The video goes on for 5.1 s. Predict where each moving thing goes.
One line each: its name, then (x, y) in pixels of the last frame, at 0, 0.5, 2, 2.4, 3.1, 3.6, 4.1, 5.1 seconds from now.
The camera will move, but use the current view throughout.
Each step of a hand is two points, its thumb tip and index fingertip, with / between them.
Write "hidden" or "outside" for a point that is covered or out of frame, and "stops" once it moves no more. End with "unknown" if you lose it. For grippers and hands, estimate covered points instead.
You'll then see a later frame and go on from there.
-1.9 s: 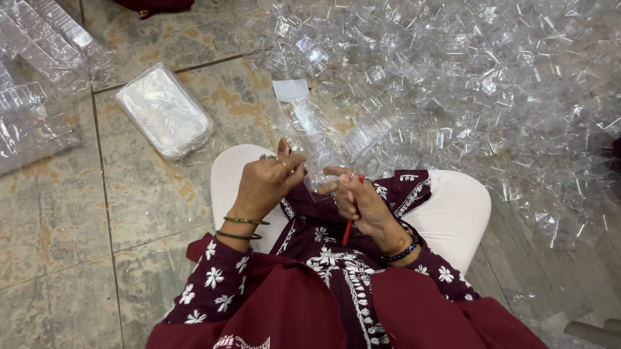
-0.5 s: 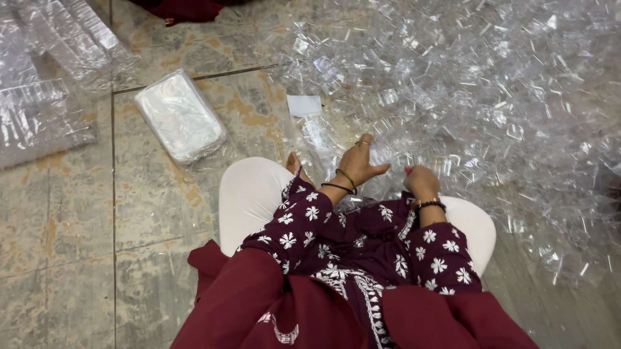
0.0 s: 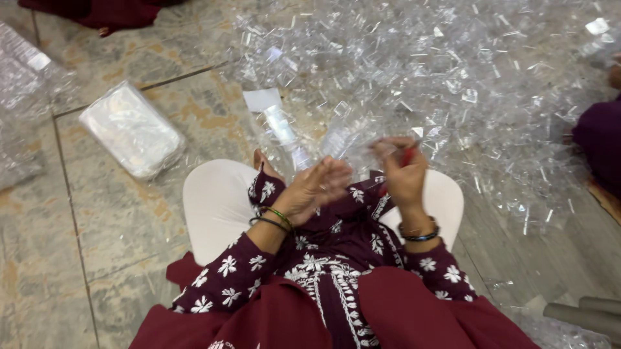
red utility knife: (405, 160) hidden (328, 187) (328, 184) (329, 188) (336, 181) (325, 175) (330, 168)
clear plastic cup: (367, 153) (319, 172) (305, 160) (305, 166) (296, 169) (305, 169) (275, 168) (294, 174)
left hand: (327, 159)/(343, 165) (300, 159)/(312, 149) (286, 145)/(281, 138) (290, 151)/(287, 149) (276, 148)/(280, 151) (278, 156)/(275, 135) (253, 152)/(275, 150) (266, 165)/(292, 166)
right hand: (378, 146)/(381, 140) (305, 193)/(334, 145) (306, 177)/(318, 149) (303, 183)/(315, 155) (299, 189)/(313, 154) (304, 184)/(319, 150) (298, 175)/(297, 150) (310, 156)/(311, 155)

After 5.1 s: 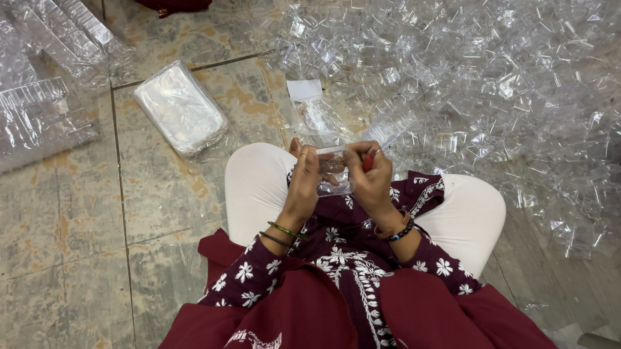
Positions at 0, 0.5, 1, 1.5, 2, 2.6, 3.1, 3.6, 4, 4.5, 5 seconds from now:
red utility knife: (368, 164) (363, 174) (360, 172) (351, 170) (340, 168) (336, 173) (356, 174) (362, 181) (426, 132) (418, 145) (474, 128)
clear plastic cup: (332, 166) (327, 165) (337, 154) (302, 150) (300, 149) (303, 149) (310, 162) (319, 174) (354, 145) (378, 136) hidden
left hand: (308, 153)/(330, 157) (301, 145)/(323, 151) (348, 183)/(322, 129) (272, 139)/(297, 124) (317, 165)/(302, 124) (302, 165)/(306, 128) (273, 156)/(303, 123) (317, 190)/(321, 177) (369, 162)/(354, 117) (387, 152)/(371, 120) (387, 149)/(362, 118)
right hand: (350, 149)/(350, 149) (341, 157)/(341, 156) (346, 155)/(342, 160) (350, 164)/(342, 162) (320, 186)/(340, 167) (316, 189)/(338, 176) (331, 186)/(341, 163) (345, 177)/(348, 190) (410, 120)/(413, 130) (388, 126)/(400, 132) (455, 124)/(472, 117)

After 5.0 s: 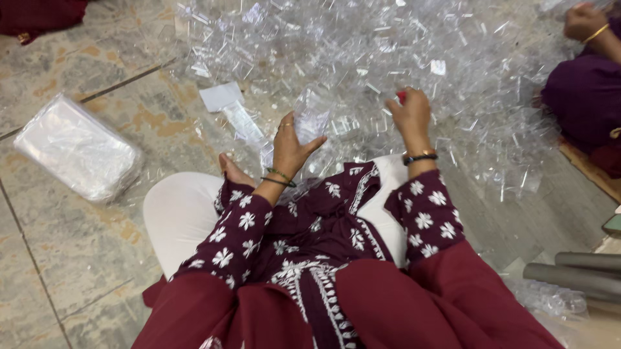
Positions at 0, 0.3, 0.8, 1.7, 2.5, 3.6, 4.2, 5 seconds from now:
red utility knife: (402, 98) (388, 115) (345, 193) (294, 201) (365, 98) (415, 157) (302, 210) (479, 200)
clear plastic cup: hidden hidden (312, 175) (273, 177) (315, 89) hidden hidden hidden
clear plastic cup: hidden hidden hidden hidden hidden (416, 127) (271, 199) (230, 178)
left hand: (325, 138)/(292, 112) (310, 149)/(273, 110) (309, 167)/(322, 151) (255, 174)/(280, 165) (331, 128)/(307, 101) (230, 99)/(240, 93) (284, 236)/(254, 169) (194, 189)/(247, 169)
right hand: (384, 98)/(398, 87) (355, 110)/(368, 91) (328, 190)/(320, 149) (270, 199)/(276, 150) (308, 109)/(323, 64) (407, 126)/(404, 126) (280, 233)/(269, 175) (467, 181)/(477, 187)

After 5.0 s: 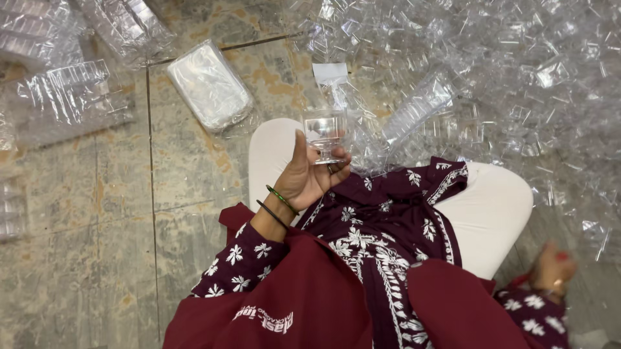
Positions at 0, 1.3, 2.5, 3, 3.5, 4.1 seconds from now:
red utility knife: (562, 258) (534, 285) stops
stack of clear plastic cups: (417, 109) (387, 107) (519, 55) (432, 145) (400, 187) (373, 165)
clear plastic bag with cups: (347, 109) (347, 109) (344, 121) (341, 133) (343, 141) (359, 157)
clear plastic cup: (325, 136) (378, 70) hidden hidden hidden hidden
left hand: (296, 133)/(340, 134) (388, 73)/(380, 54) (350, 146)/(344, 145) (336, 81)/(333, 92) (357, 118)/(350, 116) (382, 176)/(387, 170)
right hand: (553, 231)/(563, 242) (383, 142)/(405, 115) (444, 122)/(493, 90) (440, 222)/(462, 180) (437, 239)/(449, 193) (397, 213)/(389, 188)

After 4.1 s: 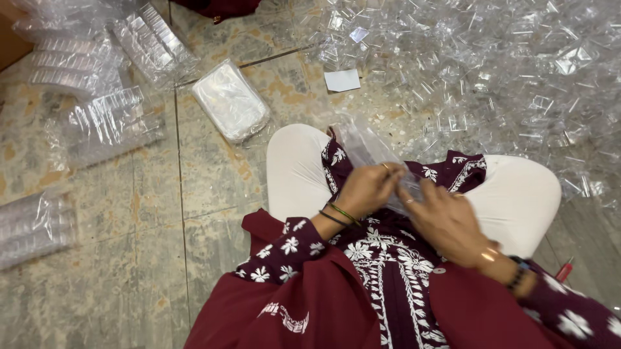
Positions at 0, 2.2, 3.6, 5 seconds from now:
red utility knife: (563, 273) hidden (422, 128) (404, 93)
stack of clear plastic cups: (388, 165) (365, 112) stops
clear plastic bag with cups: (374, 157) (362, 125) (362, 125) (354, 137)
left hand: (397, 174)/(402, 168) (377, 146)/(379, 148) (363, 143)/(374, 146) (368, 201)/(368, 198)
right hand: (416, 212)/(405, 187) (565, 219)/(567, 213) (395, 143)/(392, 149) (401, 111)/(403, 113)

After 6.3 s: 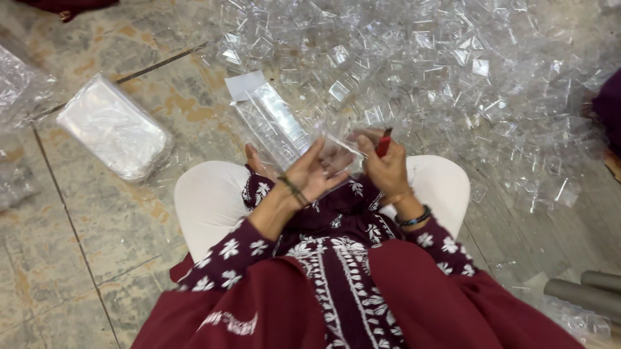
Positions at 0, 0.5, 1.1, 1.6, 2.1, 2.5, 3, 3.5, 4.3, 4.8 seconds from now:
red utility knife: (383, 146) (370, 157) (351, 176) (364, 145) (325, 154) (330, 164) (317, 163) (319, 182) (373, 128) (360, 147)
clear plastic cup: (340, 150) (334, 160) (322, 164) (299, 157) (295, 168) (280, 174) (272, 183) (264, 182) (333, 187) (317, 162)
left hand: (319, 137)/(335, 142) (317, 141)/(332, 128) (302, 130)/(322, 128) (282, 129)/(308, 137) (272, 152)/(282, 142) (272, 176)/(273, 155) (286, 190)/(274, 164) (249, 187)/(256, 160) (340, 193)/(323, 177) (322, 163)/(303, 145)
right hand: (364, 136)/(359, 130) (346, 155)/(339, 153) (337, 163)/(330, 163) (341, 154)/(355, 122) (314, 151)/(318, 142) (329, 174)/(325, 156) (322, 171)/(319, 155) (325, 186)/(319, 173) (372, 139)/(371, 126) (335, 152)/(347, 130)

